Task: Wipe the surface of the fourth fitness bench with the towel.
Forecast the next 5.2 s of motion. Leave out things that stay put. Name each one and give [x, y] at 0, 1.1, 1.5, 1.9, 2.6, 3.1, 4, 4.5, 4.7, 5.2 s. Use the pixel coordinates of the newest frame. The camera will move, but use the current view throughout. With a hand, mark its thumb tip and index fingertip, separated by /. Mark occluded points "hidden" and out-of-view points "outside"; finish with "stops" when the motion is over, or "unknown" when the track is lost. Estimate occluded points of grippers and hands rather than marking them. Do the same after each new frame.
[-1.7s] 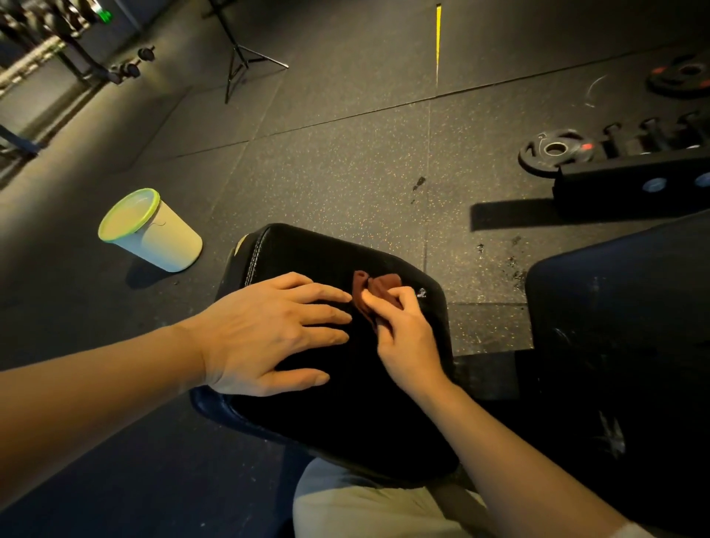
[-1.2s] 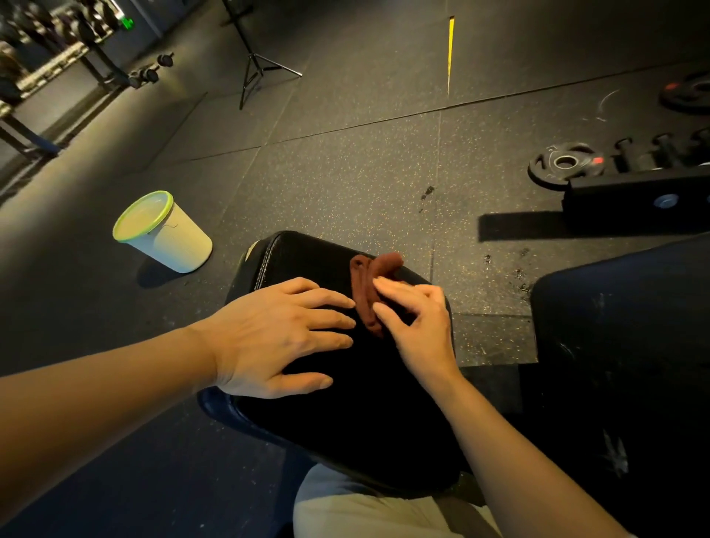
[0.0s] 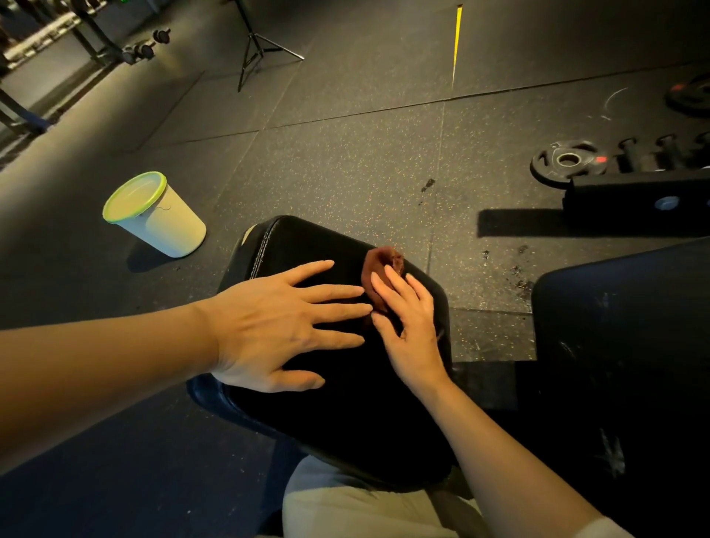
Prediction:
reddish-brown towel: [382, 273] [429, 288] [433, 289] [443, 293] [393, 275] [396, 290] [419, 286] [416, 276] [429, 277] [446, 341]
right hand: [377, 314]/[373, 273] [424, 309]/[422, 291] [427, 306]/[427, 290] [438, 312]/[436, 297] [381, 322]/[381, 279] [396, 316]/[387, 289] [408, 309]/[397, 285] [398, 297]/[392, 267] [417, 291]/[411, 266] [436, 358]/[429, 330]

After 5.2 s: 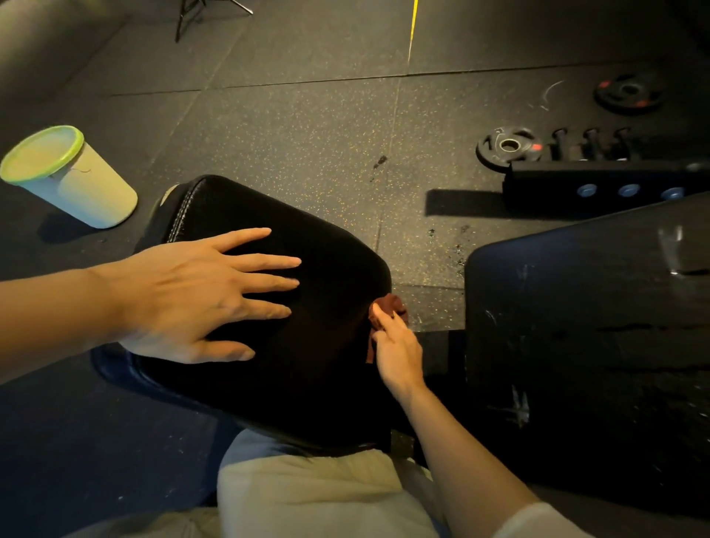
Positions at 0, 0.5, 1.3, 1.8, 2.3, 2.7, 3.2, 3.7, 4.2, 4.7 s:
reddish-brown towel: [387, 313] [368, 334] [342, 348] [310, 294] [325, 351] [372, 392] [358, 370] [471, 400] [507, 402] [544, 464]
left hand: [259, 342]/[298, 301] [254, 339]/[288, 301] [221, 445]/[265, 410] [227, 363]/[237, 338] [250, 453]/[269, 416] [284, 484]/[313, 457] [350, 432]/[353, 375] [473, 398]/[469, 340] [498, 417]/[545, 386] [548, 463]/[604, 444]
right hand: [377, 330]/[372, 303] [361, 353]/[363, 315] [326, 381]/[347, 332] [317, 315]/[314, 270] [336, 380]/[315, 351] [379, 418]/[366, 395] [361, 387]/[361, 352] [625, 374]/[608, 348] [654, 430]/[654, 377] [641, 426]/[654, 378]

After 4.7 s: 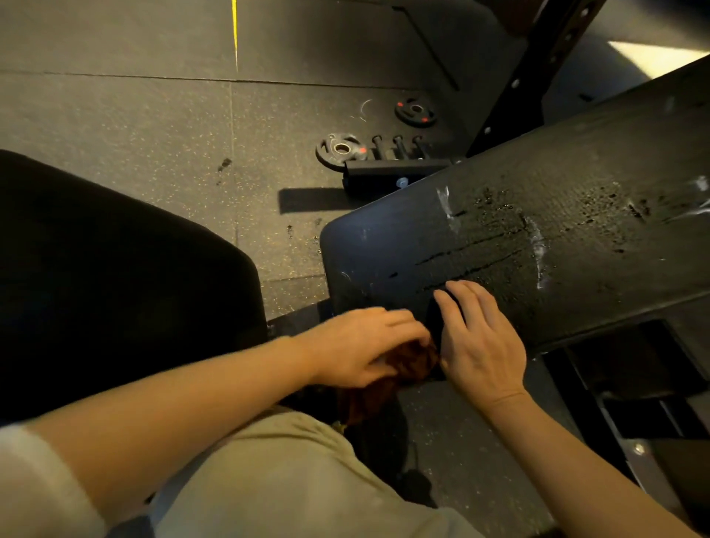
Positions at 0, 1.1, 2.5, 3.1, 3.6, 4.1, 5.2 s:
reddish-brown towel: [397, 369] [360, 282] [347, 263] [327, 237] [339, 213] [432, 175] [412, 195]
left hand: [399, 368]/[428, 338] [356, 295]/[357, 270] [319, 298]/[315, 271] [329, 292]/[314, 269] [336, 291]/[323, 265] [377, 296]/[366, 267] [399, 309]/[385, 275]
right hand: [447, 321]/[448, 287] [456, 320]/[449, 288] [339, 258]/[338, 234] [344, 272]/[323, 249] [361, 240]/[340, 219] [446, 211]/[428, 177] [415, 236]/[401, 200]

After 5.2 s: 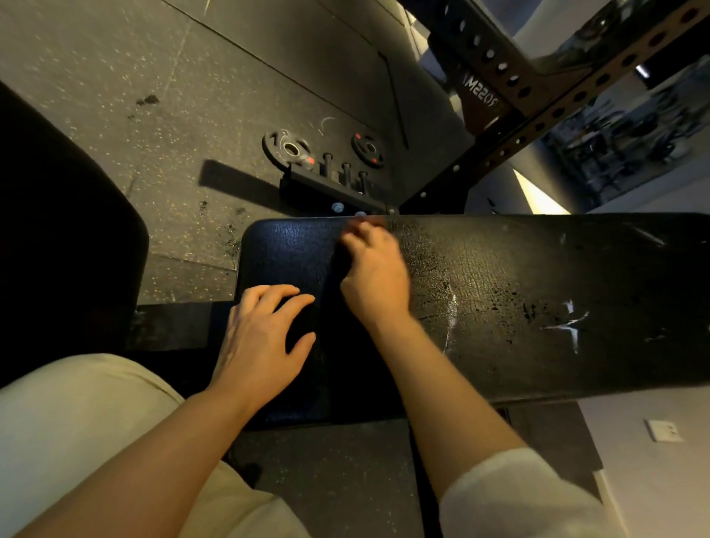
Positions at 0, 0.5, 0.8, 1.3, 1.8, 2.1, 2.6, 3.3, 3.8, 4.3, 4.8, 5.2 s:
reddish-brown towel: [359, 228] [342, 260] [434, 279] [411, 325] [454, 345] [461, 351] [515, 324] [417, 293] [416, 260] [421, 227] [417, 203] [366, 227]
left hand: [309, 339]/[307, 299] [303, 359]/[303, 315] [313, 400]/[317, 351] [304, 401]/[312, 358] [336, 418]/[351, 377] [371, 413]/[385, 366] [385, 396]/[403, 354] [391, 337]/[403, 289] [382, 304]/[386, 256] [373, 280]/[373, 237] [369, 282]/[364, 234] [344, 294]/[334, 252]
right hand: [349, 269]/[347, 228] [330, 308]/[324, 255] [423, 323]/[428, 273] [388, 393]/[402, 329] [420, 417]/[437, 362] [444, 423]/[455, 365] [489, 362]/[502, 329] [398, 362]/[400, 306] [404, 298]/[409, 251] [415, 260]/[419, 216] [387, 228]/[403, 188] [365, 282]/[352, 236]

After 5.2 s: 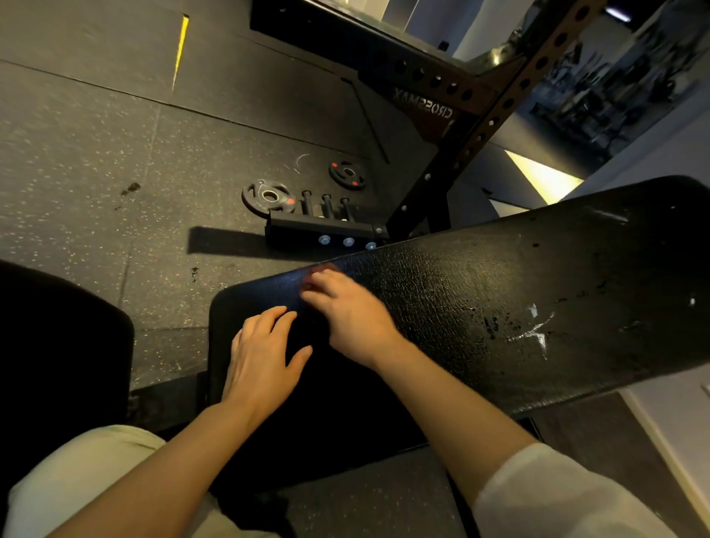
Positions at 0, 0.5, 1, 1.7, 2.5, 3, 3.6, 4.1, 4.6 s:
reddish-brown towel: [318, 276] [366, 327] [505, 343] [471, 352] [571, 295] [543, 285] [431, 274] [432, 233] [414, 235]
left hand: [307, 346]/[292, 307] [283, 410]/[285, 377] [391, 419]/[405, 368] [447, 399]/[458, 342] [441, 400]/[452, 344] [429, 370]/[434, 319] [414, 324]/[413, 278] [411, 314]/[407, 271] [408, 313]/[406, 269]
right hand: [328, 329]/[307, 288] [365, 383]/[353, 329] [491, 402]/[494, 353] [446, 439]/[447, 375] [552, 320]/[564, 279] [523, 314]/[539, 267] [422, 317]/[423, 269] [419, 271]/[418, 230] [413, 274]/[404, 233]

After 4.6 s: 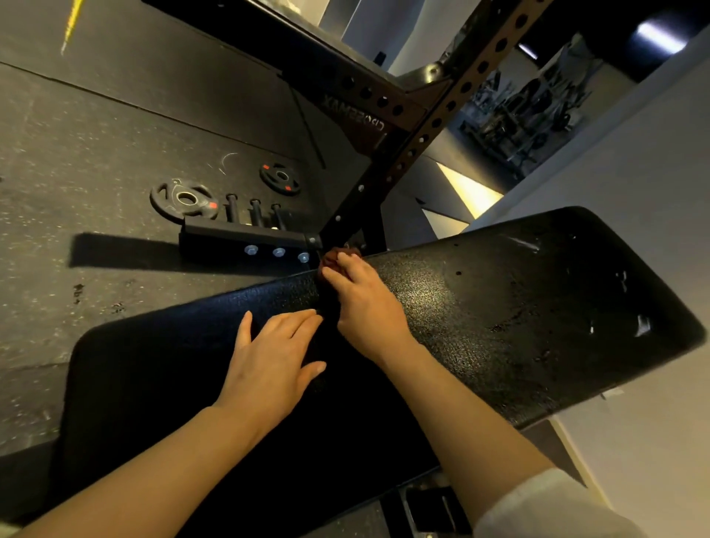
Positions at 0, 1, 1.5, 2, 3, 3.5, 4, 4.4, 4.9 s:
reddish-brown towel: [337, 261] [366, 364] [558, 369] [575, 349] [541, 345] [537, 312] [506, 287] [486, 259] [476, 234]
left hand: [327, 354]/[326, 301] [305, 430]/[311, 374] [422, 437]/[432, 384] [467, 426]/[473, 357] [481, 405]/[483, 349] [455, 382]/[458, 324] [424, 340]/[414, 286] [407, 336]/[408, 279] [405, 336]/[407, 279]
right hand: [336, 304]/[326, 258] [366, 439]/[359, 378] [532, 411]/[545, 372] [560, 379]/[568, 345] [515, 379]/[553, 333] [535, 335]/[533, 315] [495, 301]/[499, 275] [485, 268]/[491, 248] [470, 251]/[477, 229]

